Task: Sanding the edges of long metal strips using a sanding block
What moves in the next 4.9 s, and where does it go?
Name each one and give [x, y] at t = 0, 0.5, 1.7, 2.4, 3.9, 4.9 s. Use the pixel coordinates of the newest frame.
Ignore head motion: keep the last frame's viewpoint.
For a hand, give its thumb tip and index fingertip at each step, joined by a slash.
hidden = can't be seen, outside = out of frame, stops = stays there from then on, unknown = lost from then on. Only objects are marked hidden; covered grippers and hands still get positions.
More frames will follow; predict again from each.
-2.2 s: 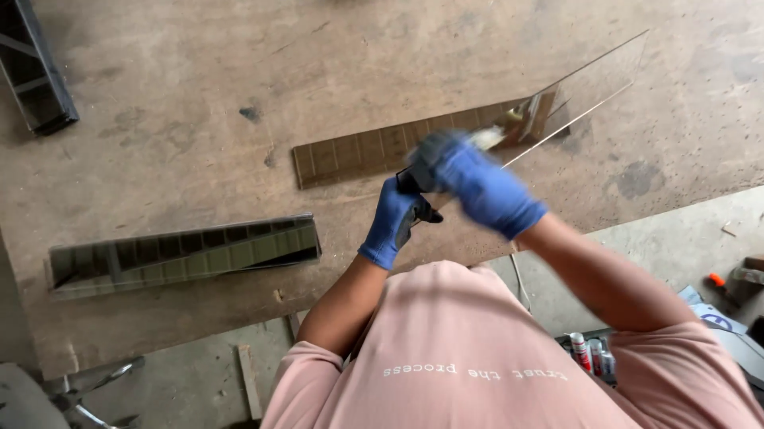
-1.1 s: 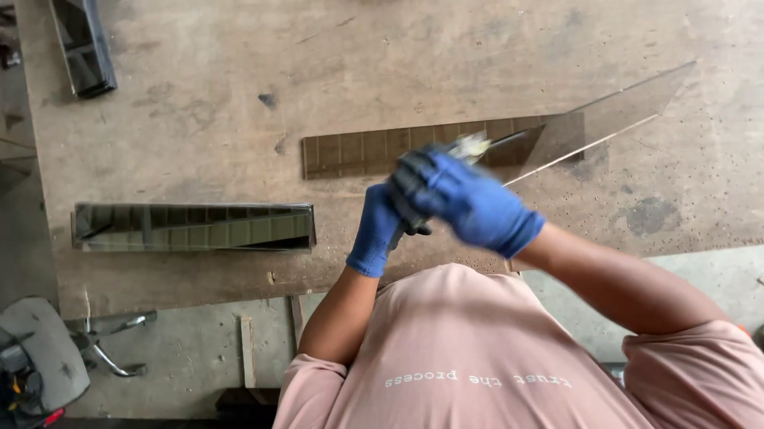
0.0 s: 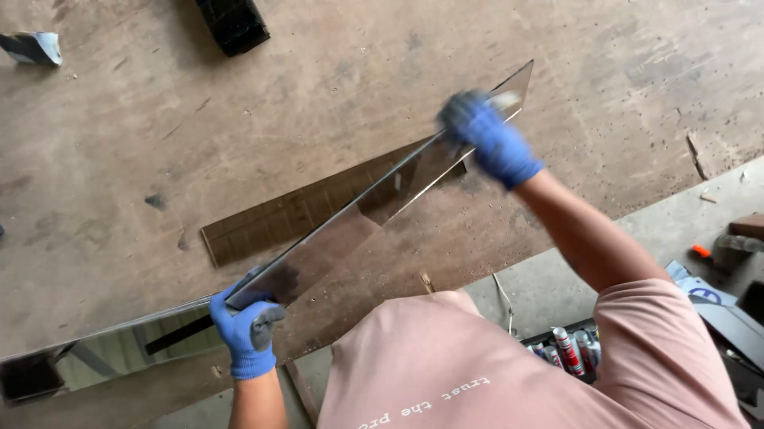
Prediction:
long tinted glass strip: [388, 199] [390, 206] [407, 228] [431, 220] [359, 267] [328, 264]
gray sanding block: [475, 113] [496, 96] [542, 102] [572, 127] [318, 317] [242, 311]
left hand: [281, 309]/[273, 285] [257, 304]/[257, 293] [273, 315]/[272, 313] [317, 325]/[298, 338] [280, 314]/[279, 287] [262, 281]/[255, 293]
right hand: [469, 134]/[447, 113] [511, 102]/[480, 80] [564, 118]/[534, 83] [590, 152]/[546, 132] [333, 351]/[299, 320] [233, 334]/[208, 327]

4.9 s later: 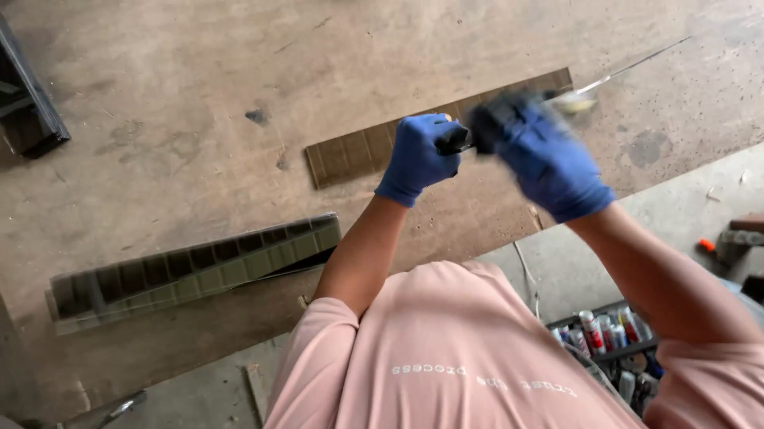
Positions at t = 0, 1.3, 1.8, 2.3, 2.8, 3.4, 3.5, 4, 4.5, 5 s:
long tinted glass strip: [575, 94] [541, 99] [548, 106] [562, 97] [570, 139] [598, 168] [602, 169] [624, 145] [628, 124] [622, 117]
gray sanding block: [511, 119] [673, 34] [683, 34] [559, 153] [545, 191] [580, 213] [577, 212] [622, 204] [582, 124] [495, 159]
left hand: [466, 135]/[451, 151] [455, 127]/[440, 143] [433, 136]/[426, 158] [463, 187]/[450, 168] [475, 222]/[459, 198] [476, 249]/[471, 194] [491, 247]/[516, 218] [496, 202]/[529, 185] [516, 187]/[539, 153] [514, 190]/[527, 170]
right hand: [474, 159]/[456, 146] [680, 54]/[673, 13] [693, 63]/[688, 21] [560, 163]/[545, 143] [553, 203]/[532, 168] [565, 230]/[558, 199] [565, 227]/[560, 207] [641, 211]/[610, 181] [590, 149]/[564, 114] [515, 172]/[483, 153]

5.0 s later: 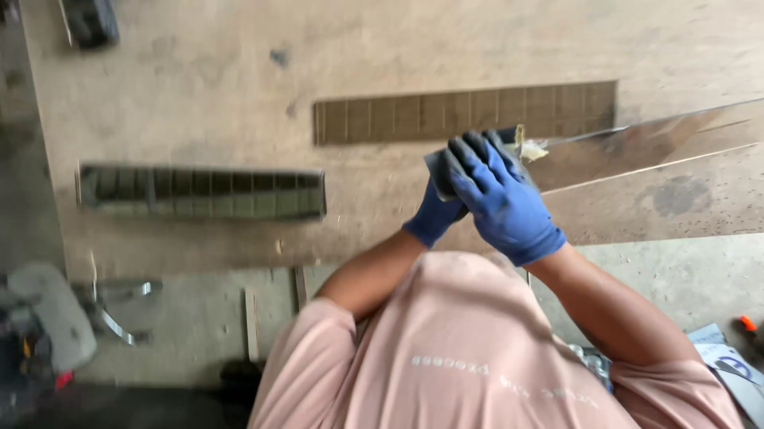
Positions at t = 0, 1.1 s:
long tinted glass strip: [621, 153] [639, 139]
gray sanding block: [468, 161] [545, 124]
left hand: [487, 199]/[506, 182] [487, 161]/[502, 145]
right hand: [486, 180]/[455, 150] [538, 154]/[524, 108]

